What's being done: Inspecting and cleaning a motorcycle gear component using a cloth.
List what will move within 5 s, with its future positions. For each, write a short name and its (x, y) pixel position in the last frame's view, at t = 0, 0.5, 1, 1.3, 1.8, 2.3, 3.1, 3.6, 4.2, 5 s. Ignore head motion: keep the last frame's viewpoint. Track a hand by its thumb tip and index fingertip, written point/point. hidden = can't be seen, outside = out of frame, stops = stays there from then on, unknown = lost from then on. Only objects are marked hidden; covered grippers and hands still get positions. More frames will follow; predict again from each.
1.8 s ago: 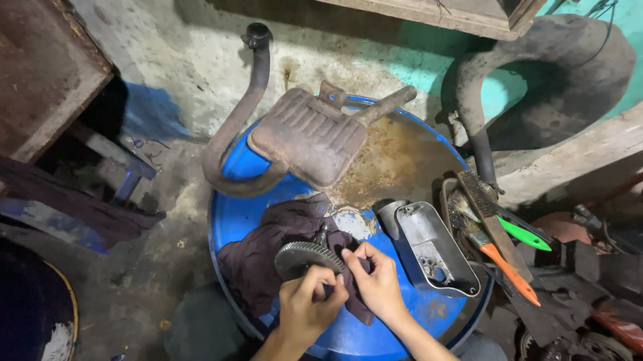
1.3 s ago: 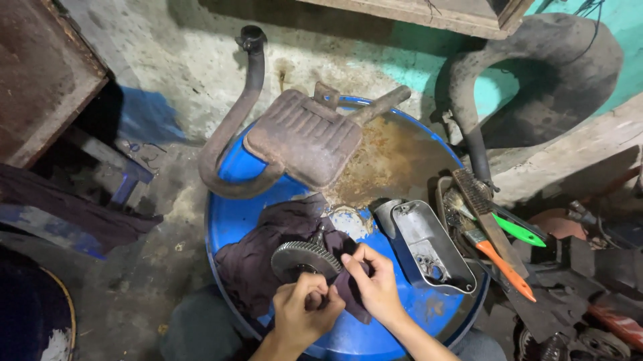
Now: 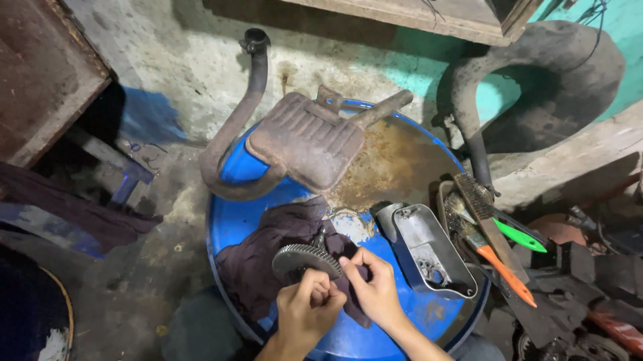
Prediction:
left hand: (326, 287)/(323, 295) (340, 295)/(331, 305) (342, 285)/(333, 297) (333, 285)/(322, 303) (338, 285)/(331, 295) (333, 297)/(335, 300) (336, 291)/(333, 294) (339, 291)/(338, 298) (335, 289)/(332, 285) (339, 286)/(331, 288)
right hand: (343, 259)/(359, 278) (350, 261)/(368, 277) (343, 254)/(359, 274) (342, 257)/(360, 277) (342, 257)/(359, 276) (347, 254)/(360, 272) (349, 280)/(349, 283) (349, 277)/(348, 282) (348, 274)/(350, 280) (350, 268)/(348, 279)

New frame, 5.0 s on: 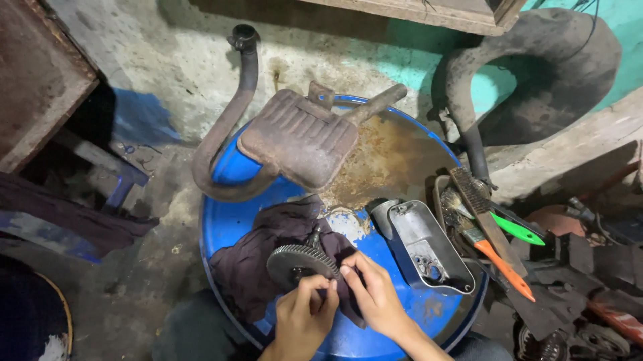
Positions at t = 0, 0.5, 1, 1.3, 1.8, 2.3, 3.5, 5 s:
left hand: (334, 285)/(327, 287) (335, 285)/(329, 291) (337, 288)/(329, 288) (333, 300)/(330, 271) (336, 287)/(321, 250) (334, 283)/(310, 241) (340, 286)/(318, 245) (340, 290)/(322, 249)
right hand: (345, 267)/(344, 277) (344, 268)/(344, 281) (346, 268)/(346, 277) (378, 263)/(371, 268) (355, 280)/(351, 276) (339, 281)/(346, 263) (337, 283)/(340, 277) (336, 287)/(341, 278)

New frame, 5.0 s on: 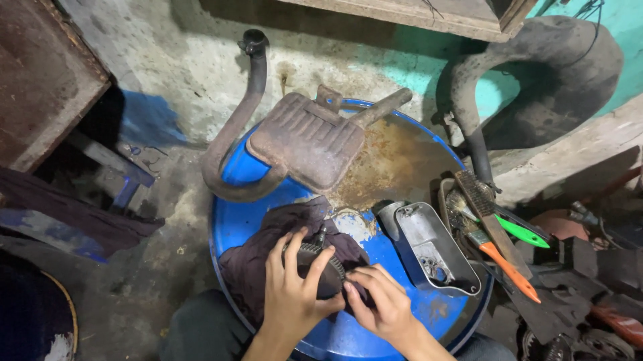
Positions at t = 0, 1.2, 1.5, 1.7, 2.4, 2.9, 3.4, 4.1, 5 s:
left hand: (349, 288)/(331, 249) (347, 287)/(331, 249) (345, 284)/(331, 249) (348, 286)/(331, 250) (349, 288)/(330, 249) (345, 284)/(331, 249) (347, 287)/(331, 249) (342, 282)/(328, 248) (339, 281)/(318, 241)
right hand: (345, 286)/(350, 277) (349, 285)/(351, 274) (353, 281)/(354, 274) (350, 286)/(351, 276) (349, 288)/(350, 282) (352, 283)/(375, 287) (346, 289)/(361, 290) (365, 268)/(383, 269) (347, 285)/(368, 289)

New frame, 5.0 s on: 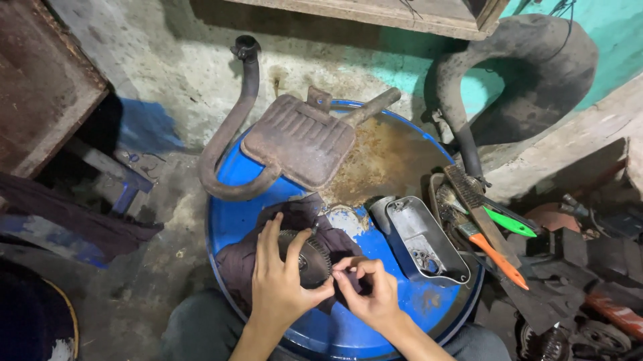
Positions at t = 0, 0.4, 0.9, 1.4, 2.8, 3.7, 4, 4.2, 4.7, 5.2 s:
right hand: (338, 275)/(359, 278) (333, 277)/(334, 273) (338, 278)/(336, 271) (335, 278)/(351, 278) (339, 278)/(337, 269) (340, 280)/(339, 275) (340, 278)/(341, 276) (341, 272)/(338, 270) (339, 275)/(341, 275) (334, 278)/(336, 273)

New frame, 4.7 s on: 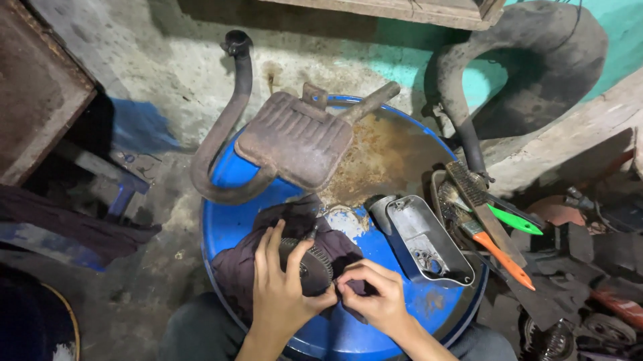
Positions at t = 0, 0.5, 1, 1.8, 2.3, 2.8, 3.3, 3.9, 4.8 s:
metal gear on shaft: (306, 266) (306, 266) (307, 266) (305, 267) (325, 268) (325, 265) (321, 255) stops
dark purple cloth: (253, 250) (252, 250) (252, 250) (251, 255) (260, 253) (263, 253) (276, 263) (275, 257) (276, 251)
left hand: (335, 279)/(310, 243) (337, 281)/(309, 243) (336, 280)/(310, 243) (318, 293)/(307, 248) (326, 306)/(335, 247) (339, 306)/(339, 239) (352, 324)/(348, 316) (339, 309)/(335, 304) (329, 280)/(332, 277)
right hand: (339, 282)/(341, 282) (333, 286)/(335, 280) (337, 284)/(366, 289) (350, 271)/(360, 266) (348, 297)/(366, 293) (374, 310)/(395, 308) (361, 319)/(394, 323) (347, 305)/(346, 293) (345, 284)/(347, 288)

